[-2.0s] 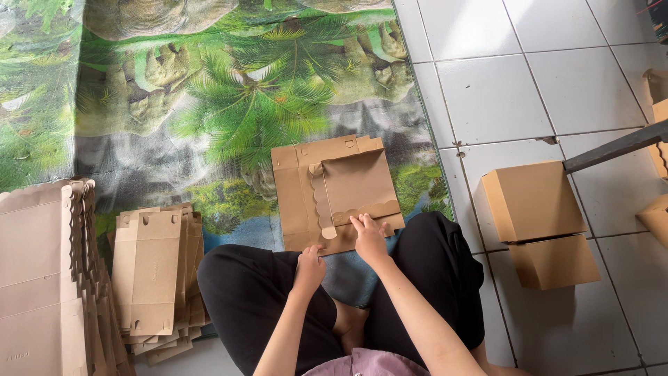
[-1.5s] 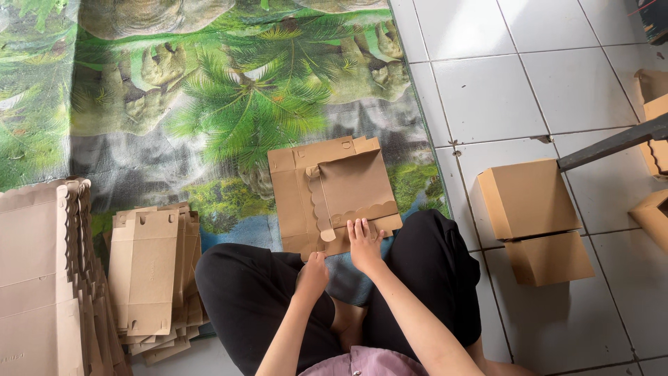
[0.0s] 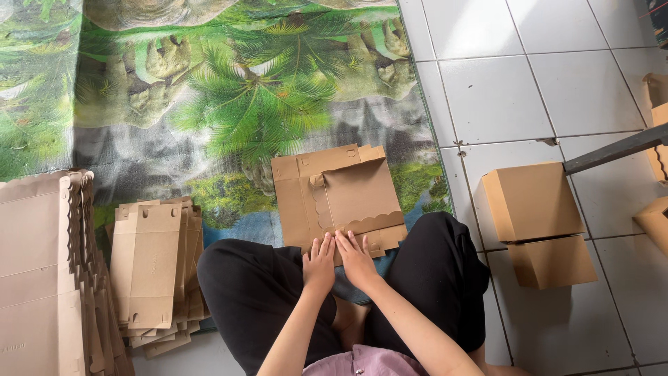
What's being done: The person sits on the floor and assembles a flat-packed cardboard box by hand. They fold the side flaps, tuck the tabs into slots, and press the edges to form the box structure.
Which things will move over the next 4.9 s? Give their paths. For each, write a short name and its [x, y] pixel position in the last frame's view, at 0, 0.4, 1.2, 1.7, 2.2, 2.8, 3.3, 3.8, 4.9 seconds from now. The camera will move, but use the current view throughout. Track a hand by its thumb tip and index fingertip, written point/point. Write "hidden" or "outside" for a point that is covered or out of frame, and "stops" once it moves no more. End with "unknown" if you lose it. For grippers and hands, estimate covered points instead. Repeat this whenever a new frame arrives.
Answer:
left hand: [324, 263]/[333, 240] [326, 261]/[333, 240] [323, 266]/[330, 240] [326, 258]/[330, 240] [330, 255]/[330, 239] [331, 267]/[331, 241] [337, 255]/[341, 236] [338, 247]/[341, 236] [341, 250]/[343, 237]
right hand: [353, 261]/[337, 239] [353, 263]/[336, 239] [353, 259]/[333, 239] [349, 258]/[332, 241] [349, 261]/[332, 240] [359, 260]/[345, 233] [362, 256]/[346, 231] [382, 242]/[388, 214] [354, 250]/[355, 228]

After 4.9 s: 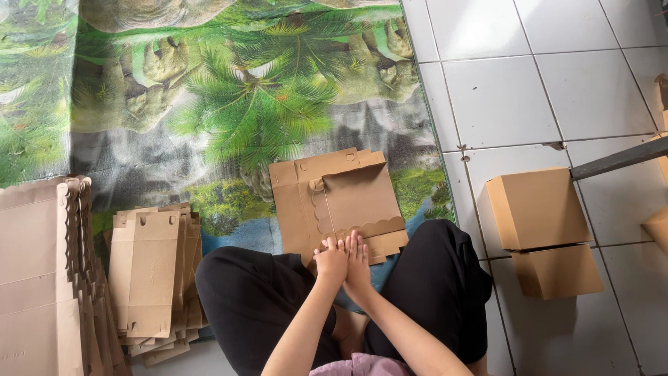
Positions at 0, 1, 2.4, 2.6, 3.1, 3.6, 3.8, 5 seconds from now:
brown cardboard box blank with scalloped lid: [336, 206] [336, 210] [330, 213] [329, 215] stops
left hand: [340, 255]/[342, 241] [321, 270]/[320, 245] [293, 244]/[291, 230] [289, 240]/[293, 234] [294, 238]/[298, 235] [289, 232]/[295, 231] [288, 233]/[294, 234] [291, 240]/[276, 238]
right hand: [353, 254]/[354, 232] [350, 246]/[349, 243] [369, 213]/[373, 198] [361, 216]/[363, 200] [367, 218]/[368, 204] [364, 221]/[367, 206] [364, 221]/[368, 206] [338, 283]/[334, 284]

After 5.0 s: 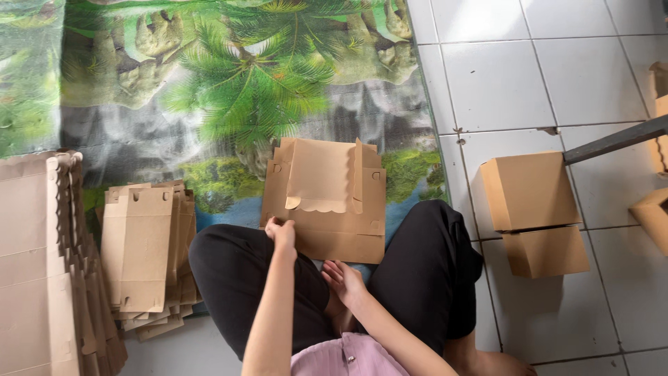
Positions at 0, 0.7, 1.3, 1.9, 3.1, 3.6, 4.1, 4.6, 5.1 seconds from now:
brown cardboard box blank with scalloped lid: [326, 198] [332, 183] [341, 185] [342, 184] [357, 189] stops
left hand: [291, 220]/[276, 218] [282, 211]/[288, 207] [297, 214]/[294, 201] [311, 218]/[304, 200] [322, 249]/[335, 225] [326, 237]/[333, 221] [326, 240]/[334, 218] [324, 244]/[334, 218] [324, 247]/[333, 219]
right hand: [337, 262]/[334, 263] [390, 188]/[400, 169] [353, 215]/[355, 210] [343, 207]/[348, 211] [348, 249]/[335, 218] [344, 244]/[333, 213] [350, 240]/[347, 211] [359, 242]/[359, 214] [361, 248]/[361, 217]

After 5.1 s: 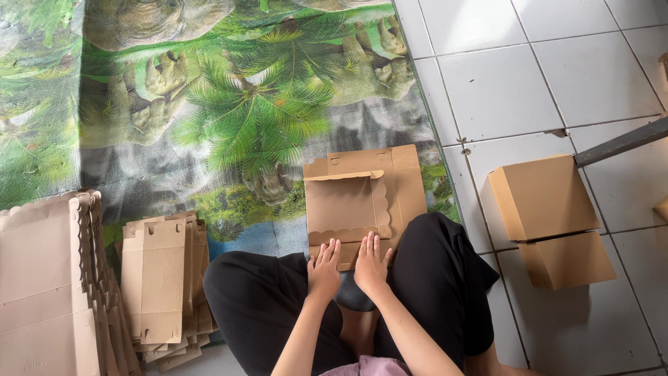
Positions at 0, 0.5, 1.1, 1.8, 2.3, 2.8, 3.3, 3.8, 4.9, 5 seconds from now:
left hand: [331, 270]/[339, 241] [343, 265]/[354, 243] [355, 262]/[360, 242] [329, 264]/[338, 242] [315, 262]/[322, 246] [316, 266]/[323, 245] [317, 271]/[323, 247] [317, 273]/[322, 246] [307, 267]/[312, 235] [308, 265]/[312, 236]
right hand: [369, 270]/[366, 238] [366, 253]/[365, 237] [368, 255]/[365, 237] [373, 261]/[365, 238] [357, 264]/[348, 241] [344, 260]/[338, 236] [340, 263]/[327, 244] [352, 268]/[332, 243] [358, 262]/[344, 232] [357, 265]/[343, 233]

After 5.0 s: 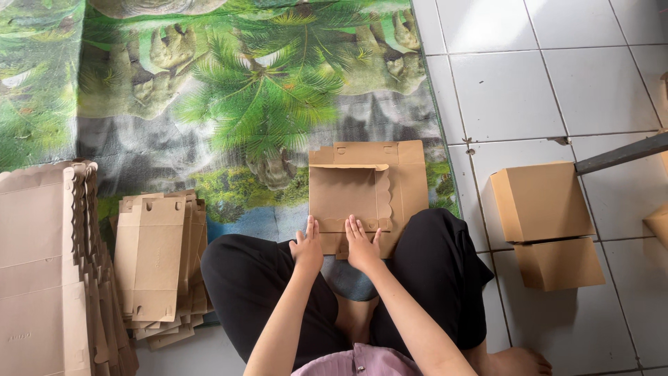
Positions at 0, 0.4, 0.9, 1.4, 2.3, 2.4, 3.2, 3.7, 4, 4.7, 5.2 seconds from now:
right hand: [359, 254]/[347, 222] [355, 257]/[336, 229] [342, 258]/[321, 235] [346, 251]/[325, 235] [346, 256]/[327, 235] [344, 250]/[327, 234] [326, 233]/[334, 228] [329, 235]/[339, 229] [345, 232]/[352, 228] [371, 231]/[378, 226] [380, 218]/[396, 203]

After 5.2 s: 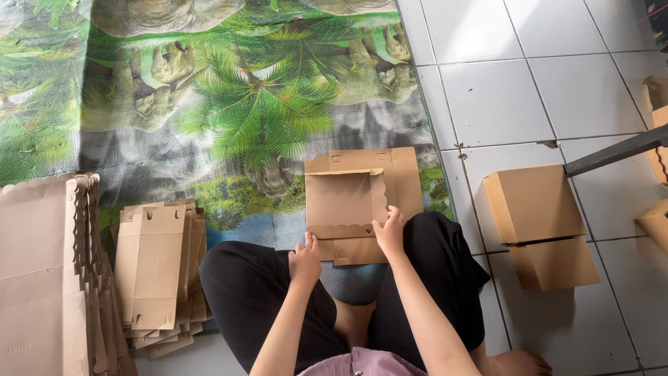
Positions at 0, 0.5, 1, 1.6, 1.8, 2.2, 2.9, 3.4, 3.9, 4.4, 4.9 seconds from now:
brown cardboard box blank with scalloped lid: [362, 206] [361, 206] [362, 206] [361, 206] [361, 207] [386, 191] [451, 194] [394, 214] [261, 168] [306, 128] [350, 186]
left hand: [311, 261]/[313, 238] [315, 261]/[312, 238] [315, 261]/[313, 238] [315, 257]/[313, 237] [302, 252]/[304, 229] [297, 253]/[291, 231] [291, 232]/[310, 228] [311, 245]/[305, 231] [259, 224]/[249, 216] [302, 219]/[319, 204] [337, 272]/[353, 246]
right hand: [375, 222]/[391, 207] [374, 219]/[379, 215] [380, 212]/[379, 215] [362, 229]/[373, 209] [361, 224]/[373, 203] [408, 219]/[412, 201] [582, 237]/[572, 215] [528, 228]/[520, 235] [440, 224]/[425, 215] [444, 221]/[429, 210] [418, 229]/[424, 222]

